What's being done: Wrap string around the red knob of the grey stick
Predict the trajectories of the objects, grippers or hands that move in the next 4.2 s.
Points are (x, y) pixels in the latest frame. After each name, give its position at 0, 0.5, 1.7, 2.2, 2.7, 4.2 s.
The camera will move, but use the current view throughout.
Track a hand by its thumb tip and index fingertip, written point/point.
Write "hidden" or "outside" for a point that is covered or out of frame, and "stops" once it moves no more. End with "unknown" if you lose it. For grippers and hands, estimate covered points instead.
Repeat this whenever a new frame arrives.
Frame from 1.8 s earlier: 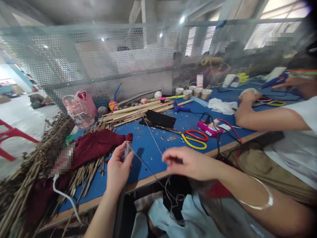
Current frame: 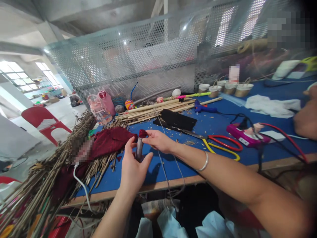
grey stick with red knob: (139, 153) (133, 186) (135, 178) (135, 181) (133, 178) (134, 178)
thin grey string: (167, 182) (167, 181) (165, 175) (165, 176) (166, 175) (170, 184)
left hand: (148, 151)/(138, 140) (147, 146)/(145, 143) (148, 143)/(142, 140) (148, 145)/(141, 136) (143, 142)/(141, 137) (145, 141)/(141, 138)
right hand: (141, 140)/(140, 139) (143, 140)/(145, 139) (145, 135)/(144, 136) (143, 137)/(143, 136) (143, 136)/(148, 139) (145, 140)/(143, 139)

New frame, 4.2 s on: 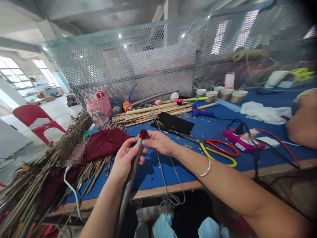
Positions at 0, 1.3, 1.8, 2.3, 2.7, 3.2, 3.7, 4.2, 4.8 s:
grey stick with red knob: (129, 184) (137, 162) (136, 164) (137, 166) (135, 167) (133, 167) (133, 168) (136, 168) (136, 167)
thin grey string: (167, 190) (166, 174) (166, 178) stops
left hand: (142, 144)/(138, 141) (151, 141)/(141, 121) (149, 141)/(141, 123) (149, 139)/(141, 123) (145, 135)/(142, 123) (141, 128)/(143, 134) (142, 129)/(145, 136) (152, 138)/(144, 134) (148, 134)/(141, 137)
right hand: (142, 143)/(140, 142) (147, 129)/(143, 130) (146, 131)/(143, 128) (146, 132)/(144, 130) (147, 131)/(145, 130) (146, 131)/(147, 134) (146, 129)/(146, 131) (146, 130)/(143, 129) (147, 129)/(141, 128)

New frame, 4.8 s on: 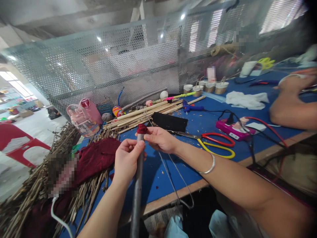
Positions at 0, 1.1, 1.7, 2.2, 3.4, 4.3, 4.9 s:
grey stick with red knob: (138, 182) (137, 182) (137, 183) (137, 186) (140, 211) (142, 195) (130, 188)
thin grey string: (174, 188) (176, 186) (175, 188) (178, 195) (191, 200) (188, 190) (178, 179)
left hand: (145, 141)/(138, 145) (144, 140)/(140, 142) (144, 141)/(139, 143) (139, 137)/(150, 146) (159, 153)/(148, 154) (160, 151)/(151, 151) (142, 144)/(140, 148)
right hand: (144, 137)/(136, 136) (145, 136)/(145, 141) (145, 136)/(144, 140) (145, 137)/(140, 138) (144, 147)/(142, 144) (147, 142)/(145, 140) (142, 143)/(140, 147)

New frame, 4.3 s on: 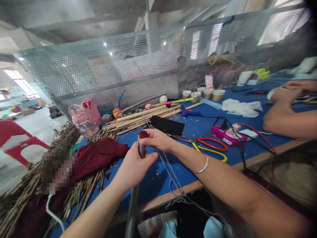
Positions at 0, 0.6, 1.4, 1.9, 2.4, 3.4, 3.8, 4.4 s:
grey stick with red knob: (135, 192) (124, 185) (127, 191) (127, 194) (131, 198) (128, 196) (129, 199) (128, 204)
thin grey string: (178, 189) (169, 178) (171, 180) (175, 185) (176, 185) (177, 184) (175, 183) (174, 184)
left hand: (155, 152)/(146, 151) (138, 144)/(136, 147) (137, 140)/(136, 150) (137, 140)/(136, 151) (129, 139)/(139, 147) (138, 149)/(135, 147) (140, 152)/(132, 147) (140, 152)/(136, 148)
right hand: (142, 142)/(141, 140) (138, 143)/(137, 147) (144, 127)/(141, 123) (138, 142)/(143, 143) (136, 145)/(136, 144) (137, 145)/(133, 144) (136, 146)/(134, 146) (137, 148)/(134, 145)

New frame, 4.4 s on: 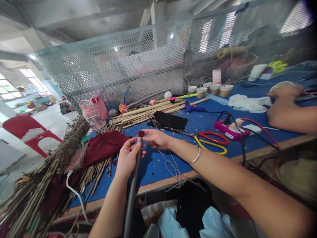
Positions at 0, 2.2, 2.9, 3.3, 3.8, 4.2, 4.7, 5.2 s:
grey stick with red knob: (133, 185) (122, 188) (123, 179) (124, 181) (123, 181) (123, 180) (124, 190) (125, 192)
thin grey string: (173, 171) (166, 187) (160, 176) (181, 146) (178, 144) (166, 148) (162, 181) (165, 178)
left hand: (143, 142)/(140, 140) (129, 142)/(131, 146) (128, 143)/(130, 150) (128, 143)/(131, 148) (128, 143)/(131, 149) (128, 143)/(131, 149) (132, 143)/(133, 149) (138, 148)/(133, 147)
right hand: (141, 139)/(138, 137) (202, 161)/(199, 162) (142, 101)/(143, 102) (131, 74)/(132, 76) (129, 58)/(131, 61) (143, 119)/(145, 115) (137, 154)/(132, 144) (135, 145)/(139, 146)

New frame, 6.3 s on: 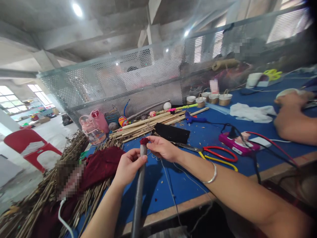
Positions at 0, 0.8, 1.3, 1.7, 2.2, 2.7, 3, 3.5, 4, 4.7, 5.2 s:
grey stick with red knob: (140, 188) (135, 193) (133, 194) (134, 196) (134, 195) (139, 198) (138, 207) (141, 203) (137, 207) (136, 209) (133, 216)
thin grey string: (170, 188) (166, 190) (167, 190) (169, 191) (168, 189) (175, 197) (175, 200) (176, 200) (174, 201) (177, 203) (176, 202)
left hand: (149, 157)/(147, 155) (147, 159)/(140, 149) (144, 157)/(137, 150) (146, 157)/(138, 151) (144, 157)/(136, 153) (148, 158)/(143, 157) (151, 161)/(141, 155) (150, 159)/(141, 153) (147, 161)/(139, 155) (139, 159)/(144, 166) (145, 162)/(138, 155)
right hand: (145, 145)/(142, 145) (142, 151)/(140, 149) (142, 152)/(143, 155) (143, 154)/(145, 157) (143, 150)/(147, 153) (148, 152)/(143, 148) (145, 154)/(145, 151) (145, 153)/(143, 151) (144, 155)/(137, 151) (146, 155)/(141, 153) (142, 156)/(141, 153)

